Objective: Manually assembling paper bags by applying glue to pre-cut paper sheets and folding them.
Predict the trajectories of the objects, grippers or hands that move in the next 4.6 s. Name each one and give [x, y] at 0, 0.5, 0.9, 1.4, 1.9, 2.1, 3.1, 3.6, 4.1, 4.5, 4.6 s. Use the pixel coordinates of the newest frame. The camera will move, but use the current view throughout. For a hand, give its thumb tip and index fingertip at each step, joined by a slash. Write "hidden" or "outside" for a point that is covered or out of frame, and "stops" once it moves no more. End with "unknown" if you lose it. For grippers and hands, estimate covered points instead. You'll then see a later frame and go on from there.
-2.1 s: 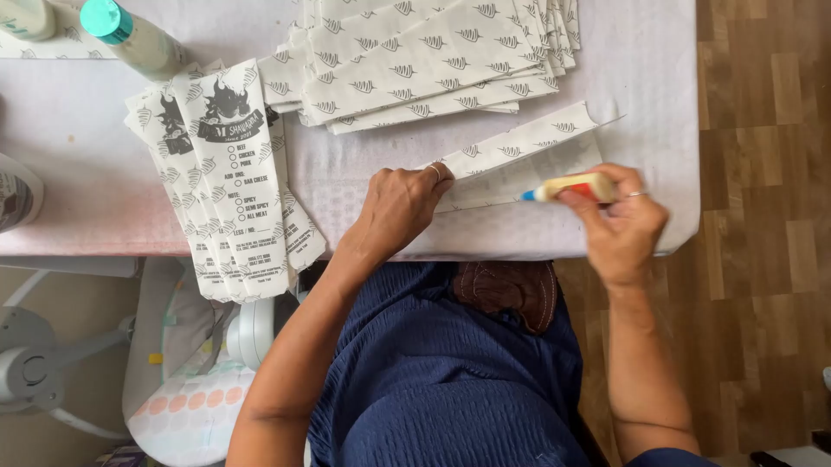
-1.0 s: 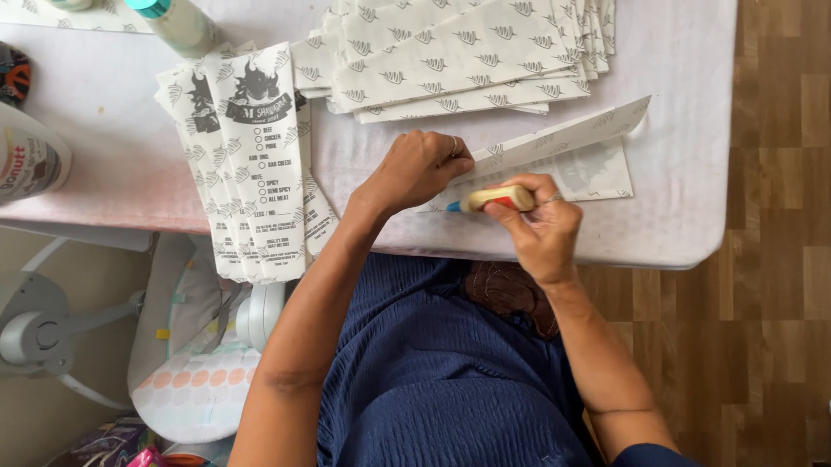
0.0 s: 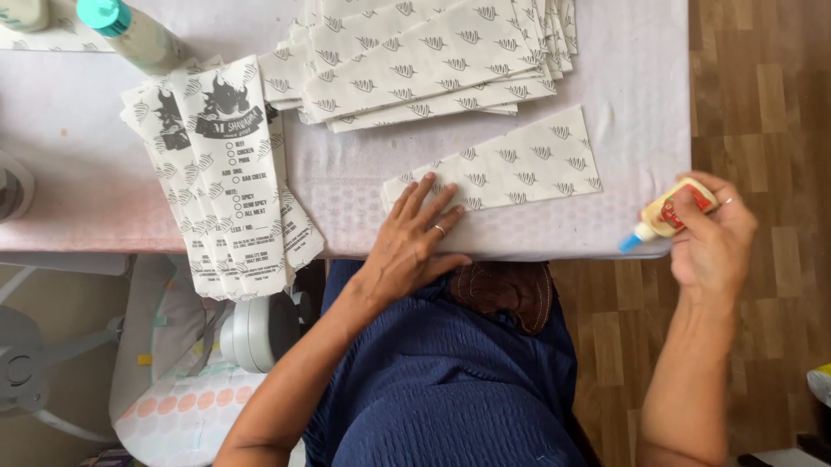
glue bottle with blue tip: [673, 211] [648, 196] [648, 196] [646, 200] [539, 189] [560, 185] [479, 199] [471, 203] [485, 238] [633, 207] [643, 204]
printed white paper bag: [496, 170] [378, 175] [238, 148] [243, 158] stops
printed white paper bag: [422, 62] [422, 62] [427, 110] [482, 167] [486, 165] [487, 165] [486, 168] [475, 171] [484, 166] [477, 168] [477, 167]
left hand: [472, 260]/[465, 206] [338, 222]/[321, 204] [223, 193]/[202, 188] [446, 217]/[442, 195] [428, 187]/[425, 184] [427, 185]/[421, 184] [422, 174]/[420, 173] [426, 194]/[429, 185] [434, 233]/[449, 208] [433, 222]/[437, 209] [432, 221]/[436, 210]
right hand: [679, 187]/[685, 181] [536, 90]/[529, 58] [503, 137]/[497, 135] [629, 199]/[661, 165] [536, 193]/[560, 177] [554, 188]/[580, 173] [478, 201]/[498, 189] [485, 201]/[504, 177] [492, 225]/[483, 213] [651, 187]/[656, 181] [645, 179]/[655, 171]

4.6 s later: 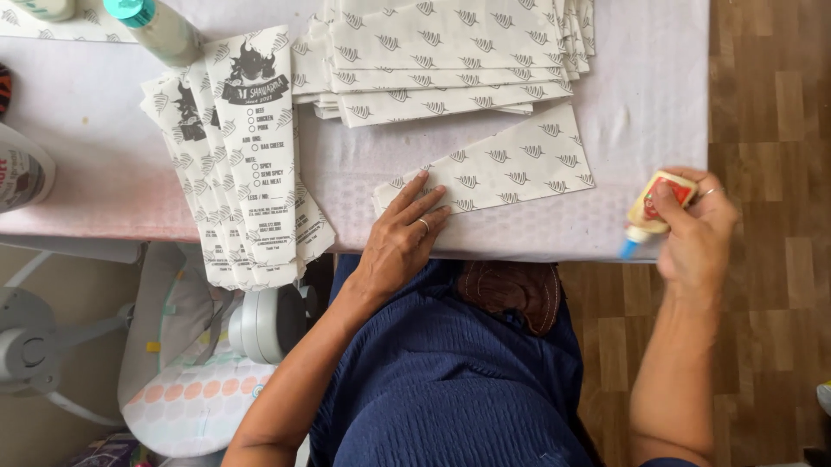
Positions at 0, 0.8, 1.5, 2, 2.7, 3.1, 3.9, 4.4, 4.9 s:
glue bottle with blue tip: [657, 208] [673, 190] [673, 190] [706, 171] [574, 190] [599, 197] [673, 182] [531, 190] [467, 194]
printed white paper bag: [491, 166] [326, 142] [254, 148] stops
printed white paper bag: [445, 38] [456, 35] [498, 114] [504, 159] [507, 162] [507, 162] [517, 161] [512, 160] [502, 162]
left hand: [443, 219]/[448, 209] [284, 209]/[264, 190] [424, 148]/[444, 122] [456, 201]/[483, 177] [470, 180]/[465, 181] [475, 193]/[469, 189] [469, 164]/[454, 165] stops
right hand: [659, 183]/[670, 176] [493, 109]/[483, 63] [580, 160]/[588, 139] [689, 172]/[713, 160] [559, 193]/[582, 181] [595, 202]/[618, 188] [669, 180]/[693, 184] [529, 193]/[547, 184] [474, 197]/[487, 187]

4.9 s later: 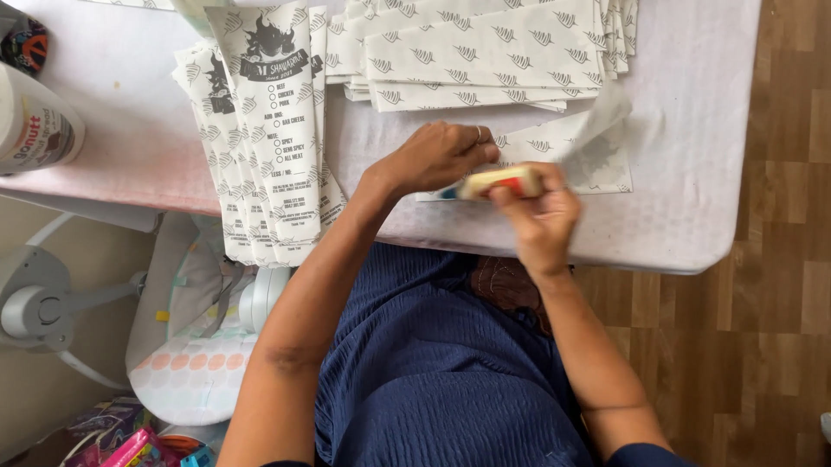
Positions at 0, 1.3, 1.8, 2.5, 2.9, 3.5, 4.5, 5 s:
glue bottle with blue tip: [497, 184] [684, 175] [690, 177] [692, 178] [629, 190] [700, 194] [465, 197] [534, 232]
printed white paper bag: [532, 156] [511, 165] [332, 150] [269, 132] stops
printed white paper bag: [483, 52] [483, 52] [495, 48] [529, 161] stops
left hand: [499, 151]/[488, 159] [501, 260]/[503, 190] [286, 169]/[277, 149] [480, 205]/[478, 186] [468, 178]/[464, 178] [467, 174]/[460, 176] [460, 163]/[460, 163] [463, 223]/[478, 203]
right hand: [501, 189]/[515, 180] [670, 176]/[690, 153] [535, 111]/[537, 59] [672, 200]/[707, 175] [602, 201]/[639, 187] [682, 193]/[716, 208] [449, 204]/[467, 195] [532, 230]/[534, 186]

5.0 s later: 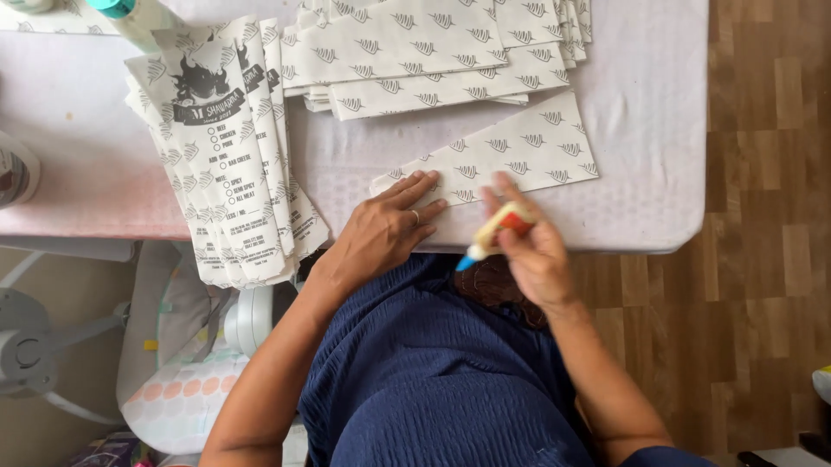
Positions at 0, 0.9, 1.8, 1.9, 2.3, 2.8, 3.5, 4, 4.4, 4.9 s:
glue bottle with blue tip: [500, 231] [683, 192] [647, 175] [647, 175] [647, 175] [646, 184] [651, 186] [515, 198] [418, 211] [473, 241]
printed white paper bag: [493, 158] [470, 172] [228, 149] [232, 154] stops
printed white paper bag: [396, 44] [396, 44] [425, 64] [429, 109] [494, 174] [493, 166] stops
left hand: [432, 227]/[446, 206] [432, 240]/[404, 234] [216, 169]/[186, 158] [273, 165]/[264, 151] [460, 225]/[450, 194] [450, 192]/[448, 190] [441, 178]/[435, 180] [436, 168]/[430, 169] [434, 166]/[431, 167] [435, 228]/[440, 216]
right hand: [499, 228]/[498, 184] [683, 179]/[689, 185] [498, 98]/[479, 96] [520, 135]/[505, 133] [654, 183]/[682, 141] [640, 188]/[671, 168] [637, 181]/[671, 173] [503, 204]/[523, 187] [408, 214]/[420, 198] [472, 235]/[470, 229]

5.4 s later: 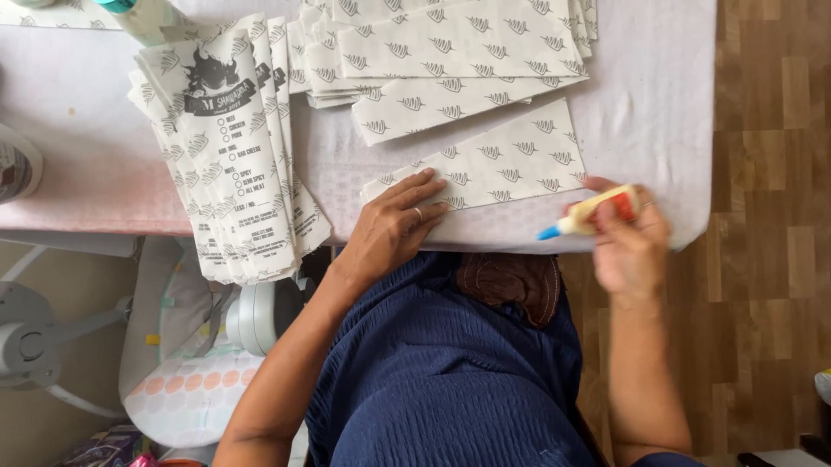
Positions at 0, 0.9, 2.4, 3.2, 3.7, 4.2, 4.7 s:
glue bottle with blue tip: [596, 213] [655, 181] [655, 181] [655, 181] [655, 181] [655, 181] [651, 171]
printed white paper bag: [487, 165] [472, 168] [468, 168] [468, 168] [457, 162] [292, 164] [246, 152]
printed white paper bag: [461, 43] [461, 43] [461, 43] [461, 43] [461, 43] [488, 46] [501, 164]
left hand: [441, 218]/[449, 207] [433, 204]/[435, 207] [450, 232]/[456, 204] [476, 234]/[427, 156] [480, 265]/[454, 175] [261, 176]/[232, 155] [442, 203]/[444, 179]
right hand: [601, 206]/[612, 191] [558, 191]/[554, 196] [486, 188]/[491, 141] [511, 200]/[542, 114] [544, 114]/[557, 86] [575, 69]/[553, 62] [655, 184]/[675, 140]

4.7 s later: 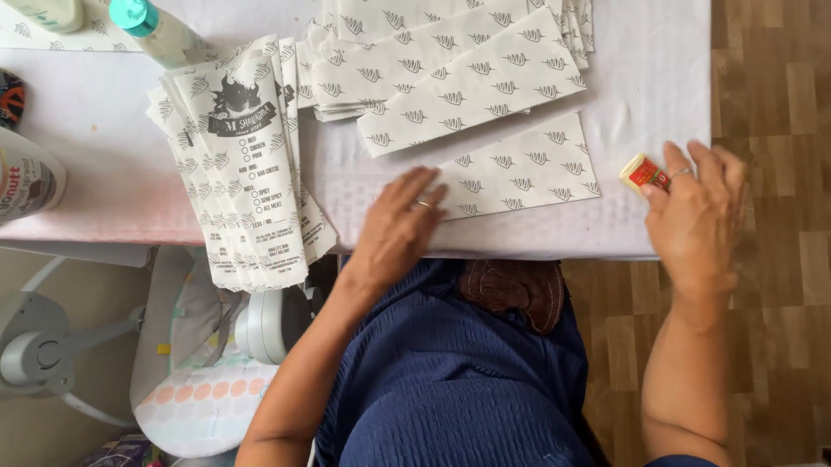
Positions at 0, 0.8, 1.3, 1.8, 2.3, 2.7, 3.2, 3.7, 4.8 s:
glue bottle with blue tip: [647, 176] [551, 198] [667, 188] [536, 198] [429, 210] [499, 245] [572, 237] [651, 186] [645, 172]
printed white paper bag: [500, 173] [504, 168] [509, 169] [504, 171] [507, 172] [498, 171] [496, 174] [484, 186] [265, 161]
printed white paper bag: [474, 84] [474, 84] [474, 84] [474, 84] [474, 84] [474, 84] [474, 84] [474, 84] [492, 169]
left hand: [443, 210]/[444, 188] [446, 190]/[439, 193] [447, 183]/[437, 189] [442, 175]/[436, 175] [442, 176]/[437, 180] [450, 236]/[460, 212] [437, 247]/[455, 216] [473, 266]/[476, 214] [455, 217]/[456, 195]
right hand: [652, 189]/[670, 146] [547, 203]/[566, 187] [662, 186]/[696, 181] [538, 201]/[559, 187] [430, 215]/[443, 199] [507, 235]/[507, 224] [588, 221]/[585, 212] [638, 176]/[655, 154] [646, 197]/[670, 155]

